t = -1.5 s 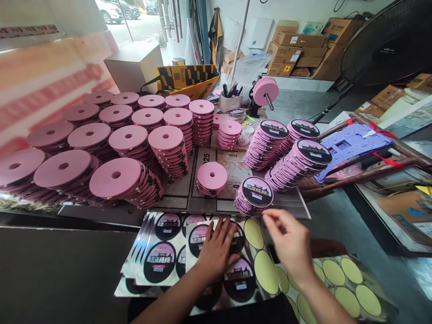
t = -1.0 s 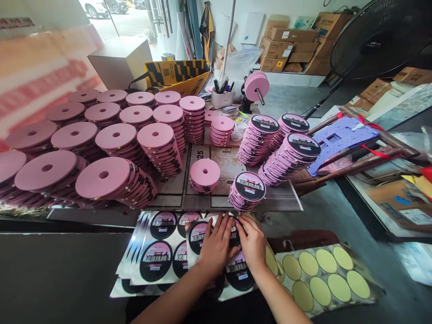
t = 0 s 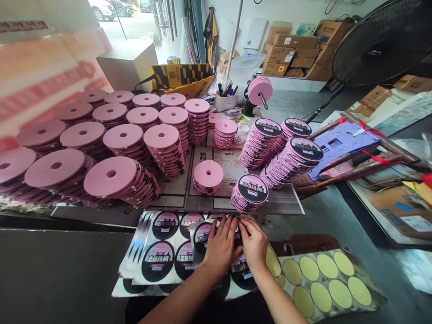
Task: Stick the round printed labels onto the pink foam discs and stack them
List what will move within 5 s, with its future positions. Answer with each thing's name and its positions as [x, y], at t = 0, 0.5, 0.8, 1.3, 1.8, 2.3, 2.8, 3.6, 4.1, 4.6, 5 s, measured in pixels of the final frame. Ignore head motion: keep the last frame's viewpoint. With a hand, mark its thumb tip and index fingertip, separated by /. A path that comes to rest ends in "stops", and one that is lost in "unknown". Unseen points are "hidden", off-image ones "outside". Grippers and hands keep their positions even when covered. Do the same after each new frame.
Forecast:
pink foam disc: [208, 173] [208, 173] [208, 173] [206, 194] [212, 214] [211, 216] [211, 215] [210, 216] [242, 195] [255, 187] [255, 187]
round black and pink label: [237, 233] [231, 233] [224, 173] [204, 179] [209, 214] [210, 216] [210, 216] [209, 216] [243, 195] [255, 186] [255, 186]
left hand: [239, 244]/[236, 219] [225, 251]/[225, 217] [196, 209]/[196, 193] [197, 198]/[192, 177] [201, 245]/[197, 197] [207, 244]/[197, 198] [206, 236]/[196, 197] [208, 234]/[197, 196] [220, 217]/[210, 190] [217, 255]/[223, 229] [243, 268]/[249, 238]
right hand: [242, 223]/[238, 220] [242, 242]/[237, 244] [238, 171]/[239, 167] [216, 173]/[219, 169] [223, 204]/[225, 200] [224, 207]/[227, 202] [223, 208]/[227, 203] [223, 207]/[224, 205] [254, 188]/[252, 182] [267, 185]/[267, 181] [246, 261]/[246, 241]

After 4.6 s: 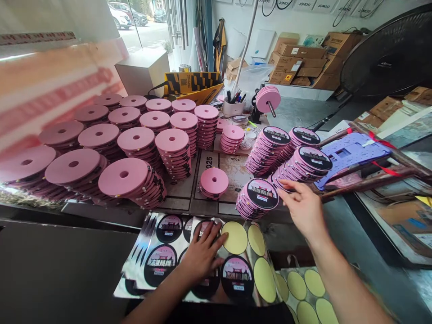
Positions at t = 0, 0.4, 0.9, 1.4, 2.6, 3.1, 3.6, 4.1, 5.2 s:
pink foam disc: [214, 180] [214, 180] [214, 180] [214, 180] [225, 213] [227, 232] stops
round black and pink label: [237, 278] [237, 278] [246, 278] [247, 280] [227, 215] [231, 236] stops
glossy label backing sheet: [231, 259] [231, 259] [238, 260] [238, 260] [234, 271] stops
left hand: [221, 260]/[228, 234] [248, 277]/[255, 245] [249, 266]/[255, 252] [250, 271]/[253, 251] [222, 218]/[213, 193] [223, 270]/[221, 210] [227, 261]/[221, 210] [227, 260]/[223, 210] [227, 264]/[224, 211]
right hand: [276, 192]/[275, 188] [251, 269]/[252, 249] [253, 261]/[250, 256] [257, 268]/[250, 263] [243, 206]/[246, 201] [243, 221]/[244, 217] [242, 221]/[244, 219] [243, 221]/[244, 219] [245, 224]/[246, 220]

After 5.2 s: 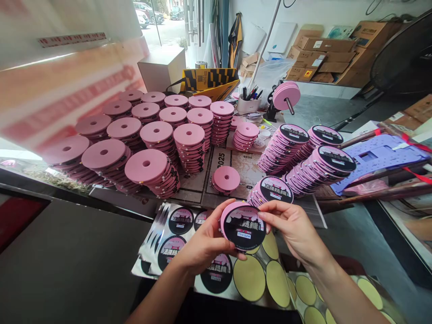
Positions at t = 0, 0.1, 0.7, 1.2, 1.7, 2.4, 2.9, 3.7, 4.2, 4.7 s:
pink foam disc: [241, 225] [241, 225] [241, 225] [242, 226] [245, 226] [279, 188] [280, 191] stops
round black and pink label: [244, 228] [244, 227] [244, 228] [243, 227] [245, 226] [280, 187] [280, 190] stops
round black and pink label: [232, 227] [232, 227] [232, 227] [232, 227] [232, 227] [232, 227] [232, 227] [233, 230] [215, 235] [185, 256]
glossy label backing sheet: [244, 259] [244, 259] [244, 259] [244, 259] [244, 259] [244, 254] [254, 258] [252, 260] [243, 261] [217, 259]
left hand: [239, 250]/[237, 202] [239, 250]/[237, 202] [239, 251]/[238, 202] [242, 251]/[237, 202] [250, 229]/[238, 202] [207, 229]/[208, 214] [230, 224]/[227, 222] [221, 215]/[224, 216] [213, 217]/[227, 222] [188, 217]/[190, 217]
right hand: [257, 215]/[259, 212] [257, 215]/[258, 212] [257, 216]/[258, 213] [256, 214]/[255, 213] [257, 216]/[253, 201] [290, 180]/[289, 172] [239, 224]/[239, 218] [238, 225]/[236, 224] [231, 231]/[225, 227] [215, 247]/[212, 253]

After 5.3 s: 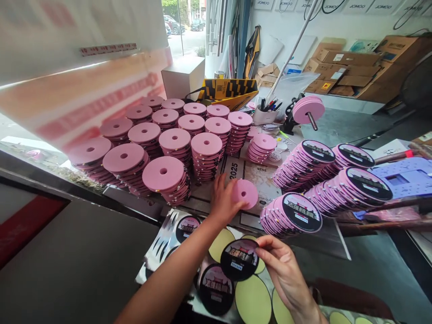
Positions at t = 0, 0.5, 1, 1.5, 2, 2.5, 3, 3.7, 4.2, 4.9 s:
pink foam disc: [244, 193] [238, 203] [244, 192] [244, 236] [251, 246] [251, 245] [251, 245] [252, 246] [291, 234] [315, 205]
round black and pink label: [239, 259] [251, 251] [241, 250] [247, 244] [252, 247] [252, 248] [252, 249] [253, 246] [294, 234] [316, 204]
left hand: [246, 203]/[238, 180] [233, 198]/[230, 186] [237, 184]/[236, 185] [242, 239]/[237, 216] [238, 265]/[240, 220] [245, 266]/[240, 220] [245, 265]/[240, 220] [248, 270]/[242, 222] [270, 237]/[262, 210] [275, 232]/[271, 200]
right hand: [256, 249]/[257, 244] [273, 245]/[273, 238] [262, 243]/[262, 237] [265, 240]/[266, 235] [267, 238]/[268, 235] [267, 238]/[269, 235] [268, 239]/[270, 236] [267, 237]/[265, 236] [312, 224]/[304, 211] [344, 212]/[341, 204]

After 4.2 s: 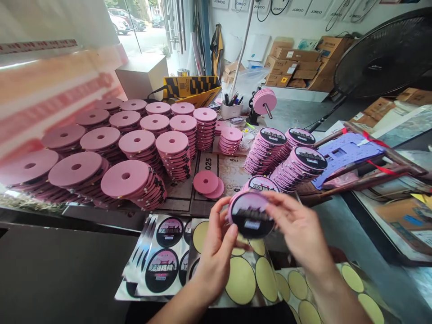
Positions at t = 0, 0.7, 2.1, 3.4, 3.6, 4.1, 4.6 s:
pink foam disc: [250, 214] [270, 185] [275, 187] stops
round black and pink label: [252, 214] [270, 185] [275, 186] stops
pink foam disc: [206, 182] [206, 182] [206, 182] [210, 187] [215, 205] [224, 242] [224, 245]
round black and pink label: [196, 273] [196, 273] [214, 285] [220, 242] [216, 229] [220, 249] [221, 250]
left hand: [233, 222]/[227, 199] [249, 217]/[242, 189] [213, 252]/[214, 252] [205, 189]/[196, 181] [213, 207]/[213, 196] [220, 256]/[216, 218] [220, 274]/[220, 220]
right hand: [266, 202]/[262, 193] [291, 187]/[290, 180] [229, 268]/[221, 270] [248, 234]/[250, 229] [241, 221]/[244, 216] [238, 230]/[241, 227] [236, 232]/[240, 229]

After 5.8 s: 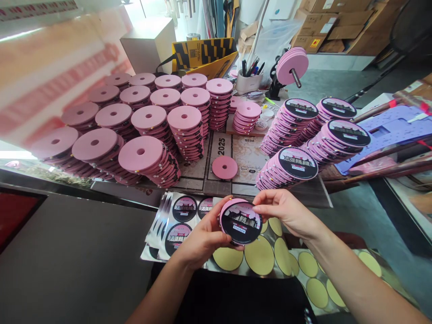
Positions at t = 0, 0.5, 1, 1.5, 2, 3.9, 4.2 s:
pink foam disc: [240, 221] [240, 221] [240, 220] [240, 215] [298, 159] [280, 157] [280, 157]
round black and pink label: [241, 222] [241, 222] [240, 220] [240, 216] [297, 158] [281, 156] [281, 156]
glossy label backing sheet: [254, 242] [254, 242] [254, 242] [254, 242] [254, 234] hidden [382, 270]
left hand: [234, 241]/[233, 198] [236, 243]/[233, 198] [239, 239]/[234, 196] [235, 210]/[227, 193] [219, 226]/[211, 203] [225, 215]/[229, 208] [269, 234]/[279, 216]
right hand: [251, 210]/[255, 207] [250, 211]/[254, 209] [250, 208]/[253, 209] [249, 212]/[249, 193] [313, 145]/[306, 141] unknown

